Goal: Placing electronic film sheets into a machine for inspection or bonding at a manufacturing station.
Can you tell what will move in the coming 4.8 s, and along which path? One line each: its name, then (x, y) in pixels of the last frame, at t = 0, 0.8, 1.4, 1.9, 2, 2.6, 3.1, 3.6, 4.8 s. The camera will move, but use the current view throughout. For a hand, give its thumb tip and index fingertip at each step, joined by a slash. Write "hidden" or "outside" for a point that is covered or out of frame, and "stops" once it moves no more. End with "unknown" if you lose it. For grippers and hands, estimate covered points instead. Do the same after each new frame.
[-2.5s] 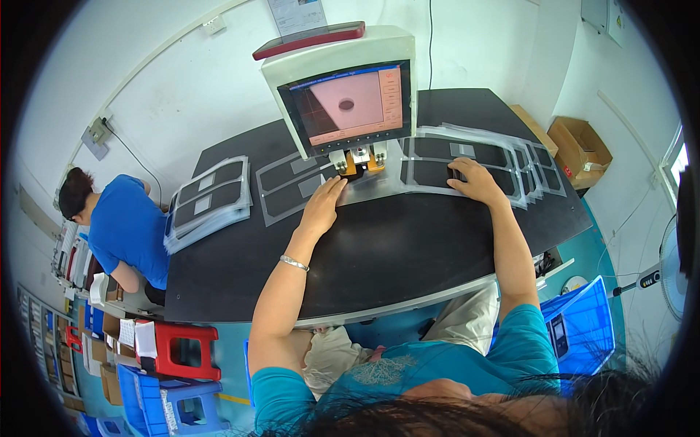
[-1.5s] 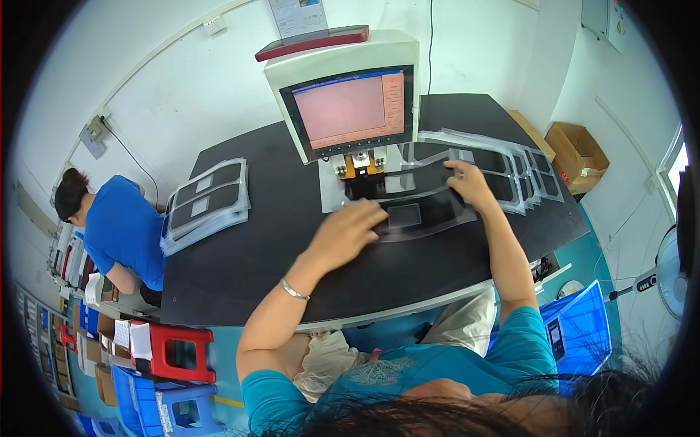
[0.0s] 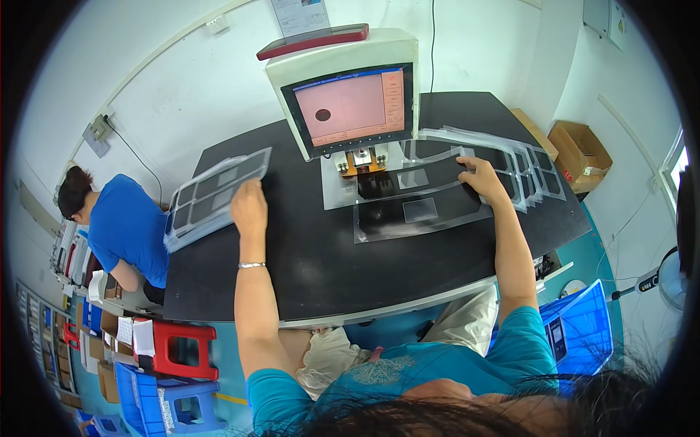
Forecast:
clear film sheet with two black panels: (418, 194) (416, 180) (419, 175) (426, 163) (427, 164) (452, 166) stops
clear film sheet with two black panels: (222, 188) (277, 193) (276, 193) (276, 192) (277, 192) (306, 208) (318, 207) (319, 209) (315, 193)
left hand: (256, 184)/(257, 182) (322, 206)/(329, 194) (323, 206)/(330, 195) (322, 206)/(330, 194) (323, 206)/(330, 193) (360, 226)/(367, 211) (373, 229)/(380, 214) (368, 239)/(374, 216) (352, 215)/(358, 198)
right hand: (462, 179)/(457, 161) (462, 169)/(464, 152) (462, 167)/(465, 149) (464, 159)/(470, 144) (465, 155)/(472, 144) (491, 173)/(496, 152) (439, 180)/(441, 162) (446, 183)/(448, 167) (447, 183)/(448, 167)

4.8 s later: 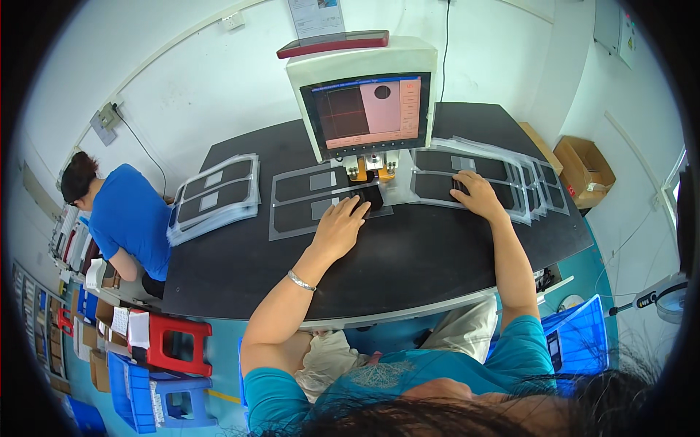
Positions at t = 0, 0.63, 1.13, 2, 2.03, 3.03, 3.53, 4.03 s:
clear film sheet with two black panels: (325, 194) (318, 180) (317, 179) (415, 208) (421, 205) (427, 199) (428, 188) (426, 184)
left hand: (359, 220)/(366, 203) (343, 203)/(355, 188) (342, 207)/(356, 187) (362, 220)/(371, 204) (348, 207)/(352, 191) (252, 201)/(242, 192) (251, 206)/(239, 189) (244, 198)/(240, 195)
right hand: (454, 192)/(456, 177) (454, 192)/(457, 177) (456, 191)/(457, 176) (461, 189)/(457, 177) (469, 186)/(465, 175) (476, 185)/(473, 173) (475, 180)/(474, 165) (473, 180)/(474, 164)

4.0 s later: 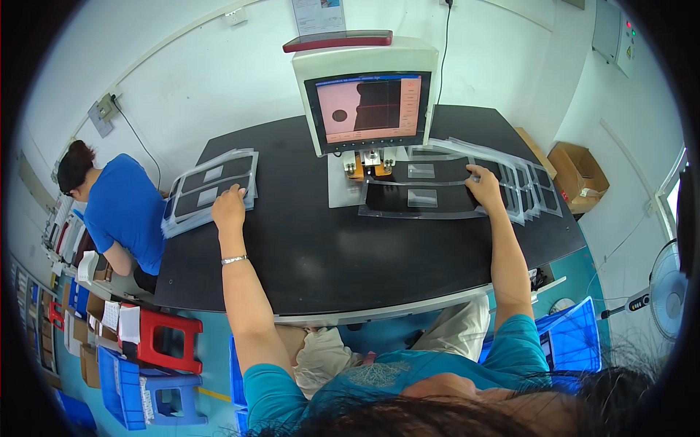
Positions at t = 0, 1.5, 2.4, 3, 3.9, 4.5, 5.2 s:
clear film sheet with two black panels: (422, 184) (438, 171) (461, 176) stops
clear film sheet with two black panels: (212, 184) (295, 206) (325, 204) (325, 201) (323, 191) (316, 175) (329, 187)
left hand: (241, 192)/(237, 189) (348, 219)/(354, 204) (375, 231)/(382, 213) (369, 230)/(374, 214) (346, 216)/(356, 203) (335, 199)/(349, 182) (341, 209)/(361, 192)
right hand: (468, 180)/(469, 165) (478, 177)/(482, 158) (444, 190)/(449, 175) (446, 191)/(449, 175) (446, 191)/(449, 176) (445, 191)/(449, 176) (429, 185)/(426, 179)

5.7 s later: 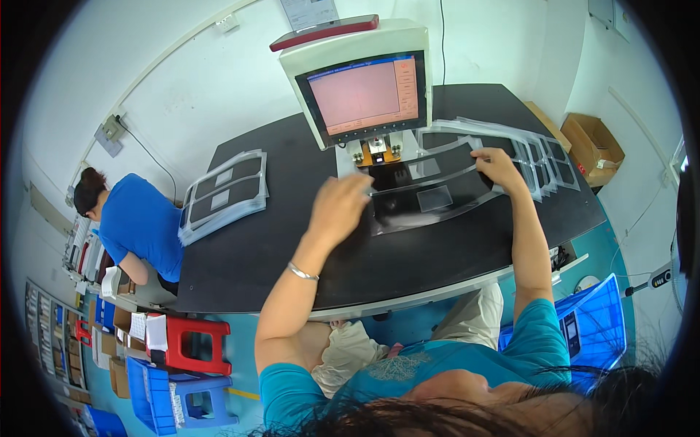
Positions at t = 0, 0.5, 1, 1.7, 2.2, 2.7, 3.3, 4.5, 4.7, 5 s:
clear film sheet with two black panels: (430, 182) (433, 181) (435, 178) (433, 167) (436, 155) (437, 151) (461, 152) stops
clear film sheet with two black panels: (223, 188) (223, 188) (225, 188) (288, 185) (298, 187) (299, 187) (322, 194) (336, 193) (332, 188) (332, 188)
left hand: (363, 198)/(366, 180) (264, 196)/(250, 186) (250, 189)/(246, 189) (330, 193)/(334, 183) (343, 197)/(349, 185) (346, 200)/(351, 187) (370, 210)/(376, 196) (385, 214)/(388, 197) (384, 205)/(386, 187) (384, 204)/(387, 186)
right hand: (478, 164)/(473, 154) (483, 162)/(478, 152) (481, 164)/(478, 150) (478, 157)/(479, 140) (480, 152)/(483, 135) (479, 151)/(482, 134) (505, 157)/(505, 136) (458, 171)/(457, 155) stops

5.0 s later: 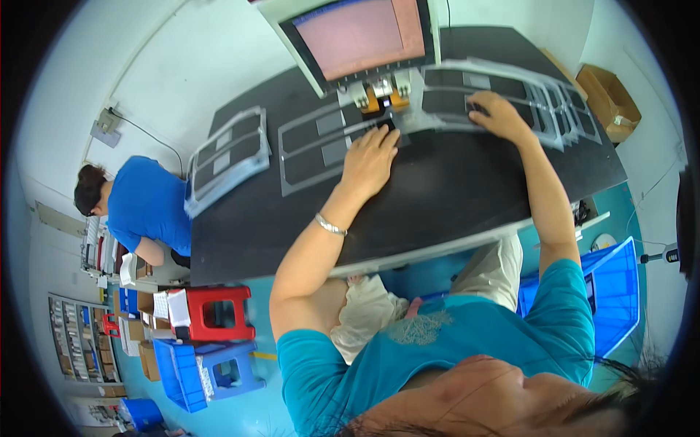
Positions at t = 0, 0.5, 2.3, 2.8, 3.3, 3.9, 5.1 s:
clear film sheet with two black panels: (335, 137) (334, 135) (335, 134) (328, 121) (326, 118) (369, 138) (448, 120)
left hand: (395, 150)/(396, 131) (392, 146)/(394, 130) (382, 148)/(388, 134) (369, 135)/(381, 122) (369, 128)/(378, 117) (409, 160)/(423, 146) (296, 117)/(285, 106)

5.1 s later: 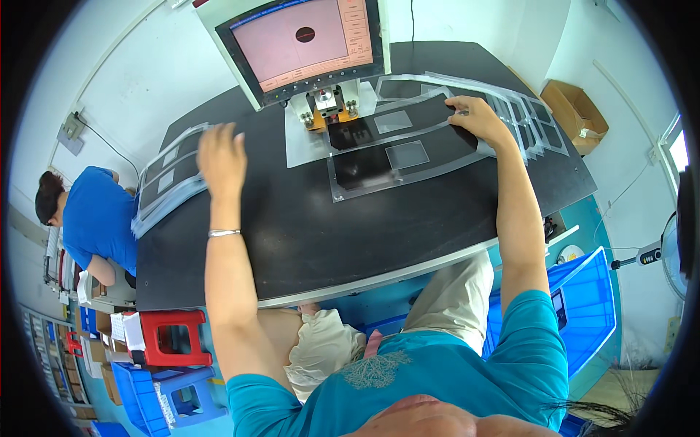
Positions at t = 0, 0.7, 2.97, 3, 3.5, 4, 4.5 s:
clear film sheet with two black panels: (401, 138) (398, 123) (436, 108) stops
clear film sheet with two black panels: (170, 169) (173, 167) (284, 168) (284, 168) (286, 166) (280, 151) (281, 151)
left hand: (240, 134)/(229, 121) (199, 164)/(195, 161) (341, 182)/(350, 162) (341, 182)/(350, 161) (342, 188)/(348, 160) (338, 166)/(337, 147) (301, 177)/(317, 156)
right hand: (453, 119)/(448, 104) (449, 111)/(450, 91) (434, 119)/(434, 98) (432, 119)/(432, 99) (423, 124)/(424, 104) (422, 126)/(424, 111) unknown

